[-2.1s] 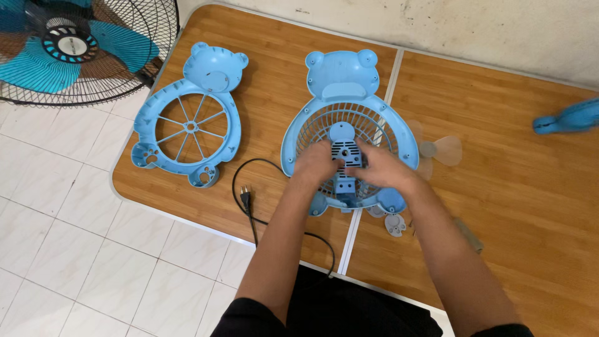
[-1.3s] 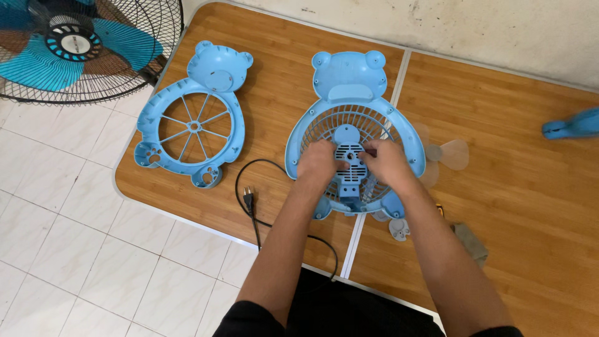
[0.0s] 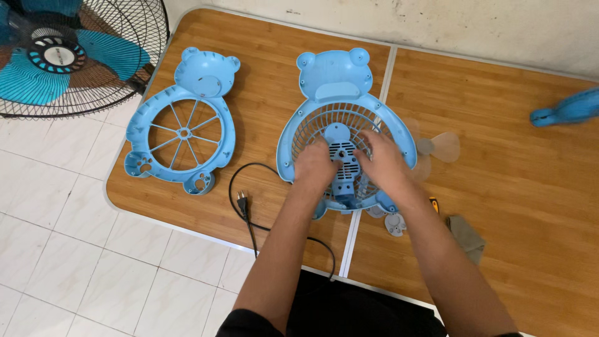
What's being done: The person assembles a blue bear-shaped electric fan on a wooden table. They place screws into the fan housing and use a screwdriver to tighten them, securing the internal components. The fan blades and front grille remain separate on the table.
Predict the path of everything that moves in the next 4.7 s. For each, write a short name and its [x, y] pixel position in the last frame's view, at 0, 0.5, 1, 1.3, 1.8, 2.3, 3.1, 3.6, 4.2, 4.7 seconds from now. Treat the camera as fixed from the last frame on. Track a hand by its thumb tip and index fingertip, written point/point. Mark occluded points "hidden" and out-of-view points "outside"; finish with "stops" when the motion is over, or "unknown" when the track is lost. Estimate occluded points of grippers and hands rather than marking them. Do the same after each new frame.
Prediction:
small metal screw: hidden hidden hidden hidden hidden hidden hidden [426, 244] [372, 163] [361, 153]
left hand: [340, 166]/[321, 150] [344, 178]/[336, 164] [385, 245]/[382, 232] [392, 249]/[385, 229] [393, 249]/[385, 224] [391, 247]/[383, 224] [395, 247]/[389, 225] [413, 263]/[410, 232] [370, 171]/[370, 165] [343, 194]/[343, 137]
right hand: [355, 151]/[363, 130] [435, 188]/[447, 176] [424, 235]/[430, 222] [419, 236]/[431, 222] [422, 237]/[430, 219] [427, 244]/[433, 222] [432, 236]/[438, 235] [436, 249]/[435, 243] [380, 168]/[376, 155] [363, 158]/[362, 149]

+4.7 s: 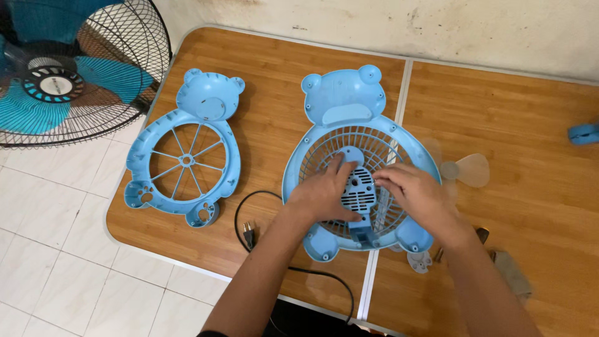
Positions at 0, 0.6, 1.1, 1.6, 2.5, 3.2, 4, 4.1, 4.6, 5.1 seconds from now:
black and orange screwdriver: [480, 237] [480, 237] [480, 237] [480, 237] [471, 235] [424, 161] [390, 164] stops
left hand: [356, 223]/[353, 161] [354, 225]/[351, 162] [352, 224]/[348, 163] [354, 221]/[334, 171] [451, 302]/[461, 282] [362, 205]/[377, 163] [364, 210]/[367, 161] [364, 211]/[366, 160] [363, 210]/[366, 159] [366, 213]/[355, 157]
right hand: [376, 185]/[375, 175] [375, 189]/[373, 183] [382, 193]/[368, 188] [379, 192]/[370, 183] [464, 240]/[481, 229] [417, 167]/[447, 128] [376, 176]/[397, 144] stops

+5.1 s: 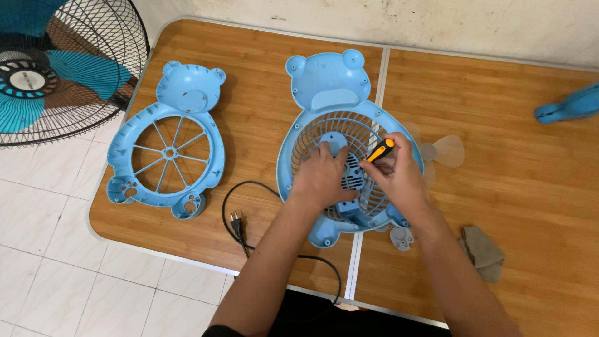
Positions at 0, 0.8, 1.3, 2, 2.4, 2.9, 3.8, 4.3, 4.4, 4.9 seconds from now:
black and orange screwdriver: [377, 154] [360, 162] [360, 165] [367, 159] [367, 161] [367, 156] [368, 158] [363, 158] [363, 158] [366, 163]
right hand: [362, 165]/[386, 135] [361, 169]/[356, 136] [355, 169]/[349, 143] [364, 162]/[363, 128] [361, 162]/[369, 126] [365, 160]/[361, 128] [359, 169]/[363, 141] [347, 169]/[357, 145] [355, 168]/[355, 142] [363, 165]/[355, 143]

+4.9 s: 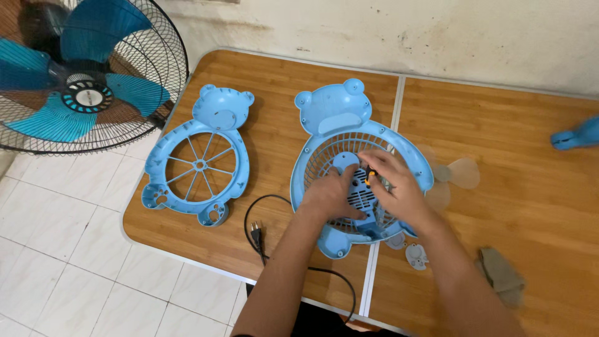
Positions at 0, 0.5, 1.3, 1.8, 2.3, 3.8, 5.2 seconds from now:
right hand: [368, 178]/[362, 156] [359, 184]/[362, 155] [364, 191]/[357, 166] [369, 181]/[361, 160] [368, 176]/[372, 147] [366, 184]/[357, 166] [360, 185]/[350, 165]

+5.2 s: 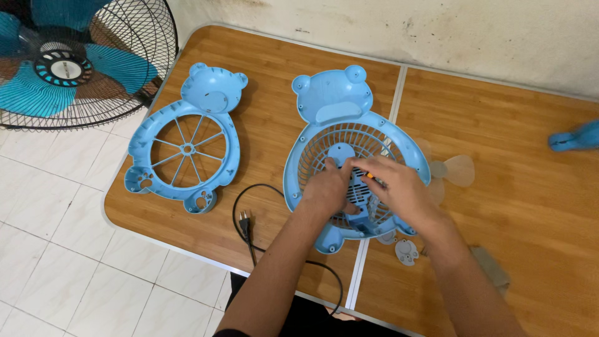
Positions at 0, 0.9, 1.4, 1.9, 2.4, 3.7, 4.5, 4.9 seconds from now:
black and orange screwdriver: [370, 176] [368, 174] [372, 172] [370, 166] [372, 166] [429, 168] [464, 240] [468, 245]
left hand: [354, 217]/[346, 165] [355, 215]/[350, 163] [354, 215]/[349, 161] [355, 215]/[349, 161] [353, 216]/[348, 160] [353, 212]/[342, 155] [421, 256]/[421, 242] [423, 270]/[428, 242]
right hand: [360, 182]/[351, 161] [373, 180]/[359, 151] [363, 173]/[375, 146] [359, 172]/[368, 152] [357, 168]/[373, 149] [419, 163]/[439, 156] [448, 249]/[459, 239] [434, 259]/[439, 242]

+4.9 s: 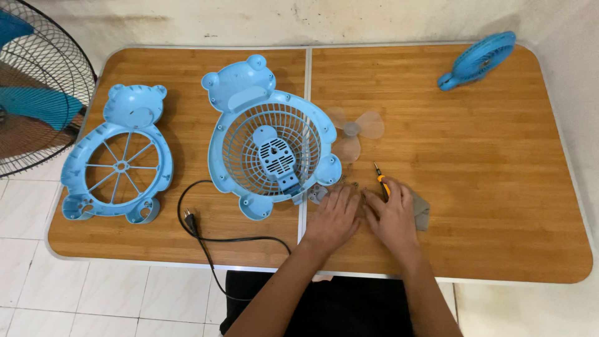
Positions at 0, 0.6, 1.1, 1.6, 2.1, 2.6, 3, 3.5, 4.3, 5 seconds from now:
small metal screw: hidden [369, 197] [285, 154] [262, 159] [263, 160] [266, 164] [266, 165] hidden hidden hidden
left hand: [358, 219]/[355, 193] [319, 216]/[317, 201] [262, 172]/[231, 140] [264, 186]/[237, 160] [265, 186]/[237, 165] [265, 186]/[234, 145] [266, 186]/[234, 154] [265, 187]/[233, 160] stops
right hand: [366, 208]/[365, 191] [371, 200]/[373, 195] [291, 159]/[288, 151] [273, 157]/[263, 156] [279, 162]/[266, 161] [280, 167]/[267, 164] [280, 167]/[269, 165] [277, 166]/[275, 166] [277, 167]/[270, 164] [270, 169]/[261, 160]

